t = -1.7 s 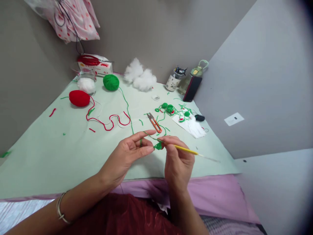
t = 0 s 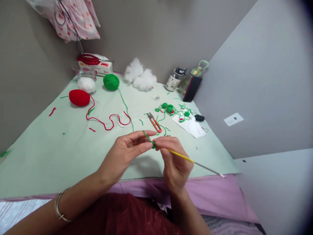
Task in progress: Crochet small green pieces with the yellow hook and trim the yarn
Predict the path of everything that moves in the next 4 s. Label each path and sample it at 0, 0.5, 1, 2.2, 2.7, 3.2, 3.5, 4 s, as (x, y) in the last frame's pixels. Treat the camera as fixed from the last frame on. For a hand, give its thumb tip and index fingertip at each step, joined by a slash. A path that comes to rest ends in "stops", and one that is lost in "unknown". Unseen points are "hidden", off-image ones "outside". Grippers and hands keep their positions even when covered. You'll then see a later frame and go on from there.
yellow crochet hook: (182, 157) (191, 148) (191, 152) (177, 150) (176, 143) (183, 142) (187, 145) (187, 166)
right hand: (161, 148)/(154, 144) (178, 143)/(171, 142) (172, 145)/(166, 142) (159, 145)/(157, 143) (165, 141)/(159, 141) (172, 140)/(164, 145) (174, 143)/(164, 147) (164, 155)/(154, 153)

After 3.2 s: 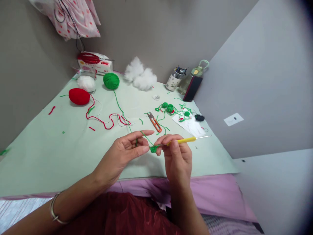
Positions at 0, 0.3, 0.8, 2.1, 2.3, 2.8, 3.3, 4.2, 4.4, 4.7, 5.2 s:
yellow crochet hook: (183, 141) (187, 145) (187, 166) (184, 150) (173, 166) (186, 146) (175, 159) (235, 188) (273, 207) (164, 182) (177, 150)
small green crochet piece: (154, 149) (153, 150) (151, 148) (154, 145) (152, 145) (149, 144) (152, 148) (211, 200) (204, 198) (171, 168) (148, 146)
left hand: (152, 145)/(154, 133) (149, 144)/(153, 134) (149, 143)/(151, 132) (152, 142)/(156, 132) (154, 142)/(155, 128) (150, 140)/(153, 132) (153, 142)/(154, 128) (175, 156)/(175, 145) (198, 182)/(199, 142) (155, 144)/(153, 125) (151, 146)/(148, 122)
right hand: (172, 139)/(164, 144) (174, 143)/(164, 146) (164, 154)/(154, 152) (164, 144)/(158, 144) (155, 148)/(150, 145) (171, 142)/(165, 143) (155, 147)/(151, 142) unknown

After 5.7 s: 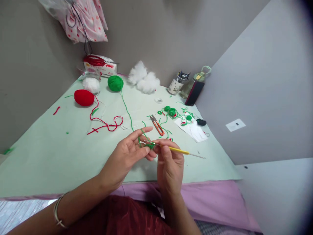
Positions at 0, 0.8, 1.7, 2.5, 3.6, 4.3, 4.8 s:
yellow crochet hook: (178, 151) (179, 168) (191, 155) (190, 156) (166, 177) (186, 157) (177, 167)
small green crochet piece: (151, 146) (156, 150) (151, 148) (152, 150) hidden (158, 151) (156, 148)
left hand: (154, 145)/(152, 127) (159, 151)/(157, 132) (154, 148)/(153, 129) (154, 148)/(155, 132) (157, 150)/(156, 132) (157, 152)/(157, 132) (156, 148)/(154, 130)
right hand: (162, 144)/(160, 143) (160, 148)/(157, 145) (173, 148)/(164, 148) (171, 149)/(163, 150) (158, 152)/(154, 149) (166, 147)/(164, 145) (161, 149)/(159, 145)

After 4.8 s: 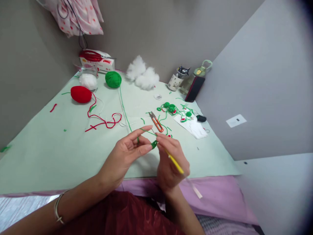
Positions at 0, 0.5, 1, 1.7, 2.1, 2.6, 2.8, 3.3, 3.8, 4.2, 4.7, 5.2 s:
yellow crochet hook: (175, 163) (186, 142) (161, 180) (189, 152) (190, 155) (189, 147) (189, 148) (158, 177) (188, 152) (183, 152) (185, 146) (188, 146)
small green crochet piece: (154, 144) (152, 145) (152, 145) (151, 144) (149, 142) (153, 144) (152, 146) (152, 145) (150, 144) (154, 145) (150, 142) (149, 140)
left hand: (154, 144)/(152, 126) (151, 142)/(153, 128) (153, 144)/(152, 126) (150, 141)/(152, 128) (148, 139)/(151, 130) (152, 142)/(153, 129) (150, 142)/(152, 128) (152, 144)/(152, 129) (150, 141)/(152, 128) (155, 146)/(157, 134) (151, 140)/(152, 128) (151, 139)/(153, 131)
right hand: (159, 145)/(157, 141) (174, 140)/(165, 140) (152, 154)/(147, 149) (173, 147)/(164, 143) (173, 149)/(165, 146) (176, 144)/(166, 145) (174, 145)/(164, 146) (153, 154)/(145, 148) (171, 147)/(164, 145) (163, 146)/(157, 144) (172, 143)/(166, 142) (173, 143)/(166, 142)

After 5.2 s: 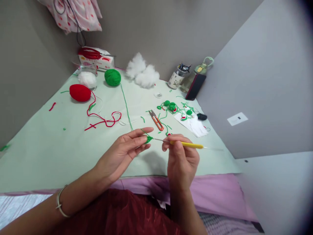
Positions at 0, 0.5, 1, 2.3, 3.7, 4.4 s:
yellow crochet hook: (188, 144) (184, 144) (187, 143) (182, 156) (236, 181) (187, 141)
small green crochet piece: (149, 139) (155, 143) (153, 146) (154, 145) (186, 189) (156, 146)
left hand: (150, 138)/(153, 130) (154, 143)/(156, 130) (151, 141)/(155, 131) (155, 143)/(156, 131) (190, 194)/(200, 150) (156, 141)/(158, 128)
right hand: (173, 142)/(166, 140) (169, 140)/(163, 139) (175, 141)/(166, 142) (160, 147)/(154, 143) (207, 185)/(173, 174) (177, 139)/(168, 139)

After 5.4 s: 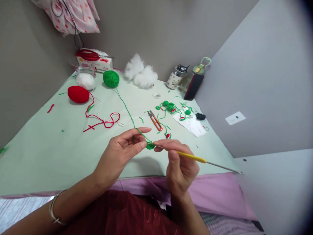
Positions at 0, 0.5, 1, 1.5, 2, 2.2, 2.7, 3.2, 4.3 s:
yellow crochet hook: (191, 157) (184, 162) (162, 172) (164, 171) (175, 154) (173, 154) (178, 150) (165, 169) (183, 168)
left hand: (147, 141)/(150, 130) (150, 139)/(153, 131) (154, 142)/(154, 128) (154, 142)/(157, 131) (155, 147)/(151, 126) (153, 144)/(152, 127) (150, 140)/(154, 131) (153, 147)/(151, 128) (149, 143)/(149, 128)
right hand: (172, 149)/(164, 147) (165, 151)/(158, 146) (153, 152)/(148, 145) (155, 150)/(151, 145) (156, 146)/(153, 141) (153, 145)/(154, 143) (160, 142)/(156, 142) (154, 147)/(148, 143) (162, 154)/(155, 150)

